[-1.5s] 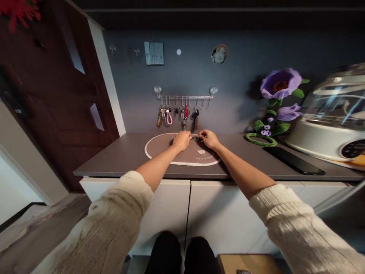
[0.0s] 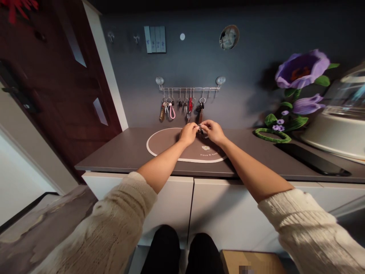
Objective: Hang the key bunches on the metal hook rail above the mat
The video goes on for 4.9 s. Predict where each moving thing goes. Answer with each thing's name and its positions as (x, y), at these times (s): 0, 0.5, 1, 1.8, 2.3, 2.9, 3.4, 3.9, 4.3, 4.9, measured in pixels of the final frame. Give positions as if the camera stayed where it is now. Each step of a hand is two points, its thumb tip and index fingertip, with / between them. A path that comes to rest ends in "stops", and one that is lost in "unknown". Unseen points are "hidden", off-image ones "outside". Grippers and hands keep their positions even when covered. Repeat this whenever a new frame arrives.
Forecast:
dark key bunch with ring: (201, 131) (198, 130) (202, 126) (211, 107) stops
left hand: (197, 127)/(198, 129) (195, 124)/(196, 127) (195, 124)/(196, 128) (199, 128)/(199, 133) (198, 127)/(198, 132) (197, 126)/(197, 130) (193, 124)/(194, 128) (185, 128)/(187, 129) (193, 133)/(191, 134) (191, 130)/(192, 132)
right hand: (200, 125)/(200, 126) (198, 126)/(201, 127) (204, 120)/(205, 123) (214, 101)/(215, 102) (213, 97)/(213, 97) (213, 103)/(213, 103) (214, 107)/(214, 107) (201, 127)/(200, 126) (199, 135)/(197, 136) (199, 134)/(197, 132)

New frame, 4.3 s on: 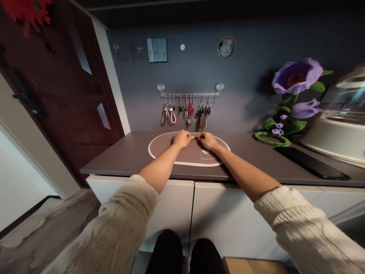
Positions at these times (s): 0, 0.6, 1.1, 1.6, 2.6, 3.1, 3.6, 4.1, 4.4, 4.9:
key with orange-red tag: (193, 138) (194, 137) (196, 135) (195, 135) (197, 132) (212, 118) (216, 107) (219, 110) (217, 111) (215, 111)
left hand: (193, 137)/(191, 138) (191, 134)/(193, 136) (192, 129)/(195, 131) (192, 127)/(193, 128) (193, 126)/(195, 125) (195, 134)/(197, 136) (196, 135)/(197, 138) (196, 135)/(198, 138) (196, 135)/(197, 138) (195, 132)/(191, 124)
right hand: (199, 139)/(197, 140) (200, 138)/(198, 136) (198, 131)/(195, 130) (195, 131)/(195, 129) (199, 125)/(200, 127) (212, 110)/(214, 114) (218, 102)/(217, 105) (218, 106)/(219, 108) (218, 108)/(219, 110) (214, 121)/(217, 117)

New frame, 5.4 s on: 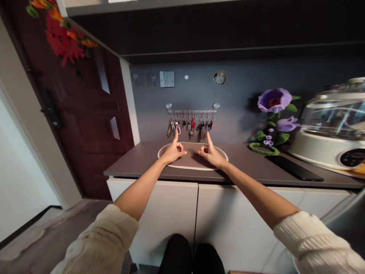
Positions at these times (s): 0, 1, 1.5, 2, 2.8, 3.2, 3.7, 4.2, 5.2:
key bunch with tan fob: (169, 129) (169, 129) (175, 122) (171, 120) (174, 140) (175, 151) (175, 151) hidden hidden
key bunch with pink loop: (178, 128) (178, 128) (184, 128) (182, 122) (176, 145) (175, 152) stops
key bunch with red fob: (193, 125) (193, 125) (193, 125) (193, 125) (193, 125) (193, 125) (195, 121) (194, 134) (191, 146)
key bunch with brown strap: (202, 131) (202, 131) (199, 126) (202, 123) (208, 141) (211, 150) stops
dark key bunch with ring: (207, 126) (207, 126) (204, 123) (210, 118) (201, 133) (201, 148) (201, 148) (201, 148) hidden
key with orange-red tag: (212, 125) (212, 125) (209, 121) (216, 117) (203, 137) (197, 148) (197, 148) hidden hidden
left hand: (187, 153)/(175, 131) (178, 130)/(167, 123) (185, 120)/(178, 121) (180, 115)/(177, 116) (187, 144)/(185, 137) (188, 133)/(185, 129) (193, 119)/(195, 120) (193, 134)/(194, 134) (169, 135)/(165, 150)
right hand: (199, 152)/(208, 132) (205, 127)/(218, 121) (197, 121)/(211, 119) (207, 114)/(215, 114) (195, 135)/(197, 130) (194, 130)/(197, 126) (195, 118)/(195, 117) (194, 131)/(192, 133) (206, 136)/(208, 150)

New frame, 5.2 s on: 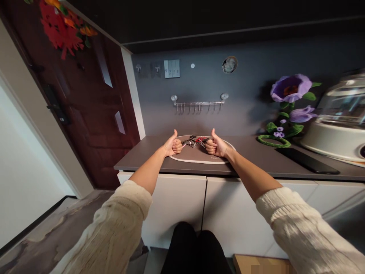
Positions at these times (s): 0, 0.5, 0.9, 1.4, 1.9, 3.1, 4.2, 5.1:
key bunch with tan fob: hidden hidden hidden hidden hidden (191, 137) (190, 136) (181, 128)
left hand: (176, 129)/(173, 144) (181, 125)/(176, 138) (187, 132)/(187, 132) (190, 140)/(190, 142) (187, 135)/(188, 137) (183, 129)/(187, 126) (188, 130)/(189, 131) (175, 124)/(177, 125)
right hand: (214, 129)/(216, 144) (210, 124)/(211, 138) (199, 124)/(198, 127) (197, 133)/(195, 133) (195, 136)/(193, 136) (191, 132)/(193, 133) (191, 129)/(191, 127) (185, 119)/(187, 121)

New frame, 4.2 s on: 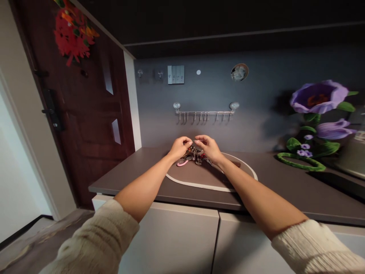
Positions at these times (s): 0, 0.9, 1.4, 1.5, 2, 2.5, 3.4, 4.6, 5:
key bunch with tan fob: (193, 150) (180, 137) (173, 126) (173, 127) (175, 130) stops
left hand: (191, 142)/(192, 143) (175, 134)/(178, 136) (165, 137)/(168, 139) (165, 137)/(168, 139) (166, 137)/(170, 138) (172, 138)/(174, 139) (185, 156)/(188, 156) (184, 153)/(185, 156) (183, 149)/(185, 152)
right hand: (195, 141)/(195, 139) (188, 129)/(191, 131) (182, 120)/(181, 121) (182, 120)/(181, 121) (182, 124)/(181, 123) (185, 127)/(185, 127) (196, 153)/(193, 152) stops

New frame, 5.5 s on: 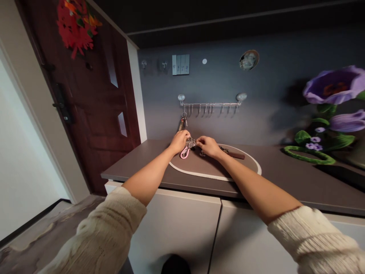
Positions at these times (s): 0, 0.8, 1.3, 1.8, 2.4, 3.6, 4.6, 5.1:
key bunch with pink loop: (186, 151) (192, 145) (194, 140) (194, 143) (196, 140) (195, 127) (189, 124) (191, 124)
left hand: (188, 135)/(190, 138) (189, 132)/(191, 134) (198, 137)/(196, 133) (194, 135)/(196, 133) (191, 131)/(193, 132) (182, 132)/(185, 135) stops
right hand: (197, 143)/(195, 144) (198, 134)/(197, 135) (197, 131)/(196, 133) (196, 132)/(195, 133) (198, 130)/(198, 129) (195, 117)/(196, 120) (191, 115)/(190, 115) (193, 117)/(192, 117)

